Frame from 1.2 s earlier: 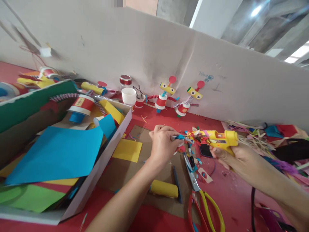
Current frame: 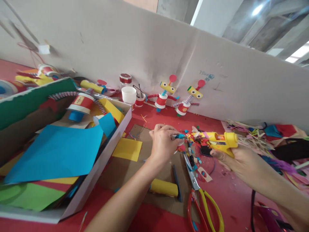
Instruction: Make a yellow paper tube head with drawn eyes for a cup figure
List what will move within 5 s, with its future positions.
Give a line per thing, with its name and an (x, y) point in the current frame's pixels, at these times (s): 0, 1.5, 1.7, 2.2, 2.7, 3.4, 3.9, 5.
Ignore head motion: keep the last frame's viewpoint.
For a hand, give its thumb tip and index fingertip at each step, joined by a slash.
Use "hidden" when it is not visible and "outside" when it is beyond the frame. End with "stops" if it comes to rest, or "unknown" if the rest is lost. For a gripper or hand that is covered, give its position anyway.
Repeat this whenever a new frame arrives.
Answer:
yellow hot glue gun: (218, 140) (218, 141) (220, 140) (225, 141) (220, 143) (220, 143) (228, 172) (235, 193)
yellow paper tube with eyes: (165, 188) (165, 188) (165, 188) (165, 188) (165, 188) (165, 188) (165, 188) (197, 134)
right hand: (210, 150)/(229, 166) (210, 148)/(233, 164) (210, 147)/(229, 163) (217, 149)/(231, 166) (211, 151)/(228, 169) (215, 149)/(229, 166) (229, 178)/(232, 176) (204, 141)/(198, 130)

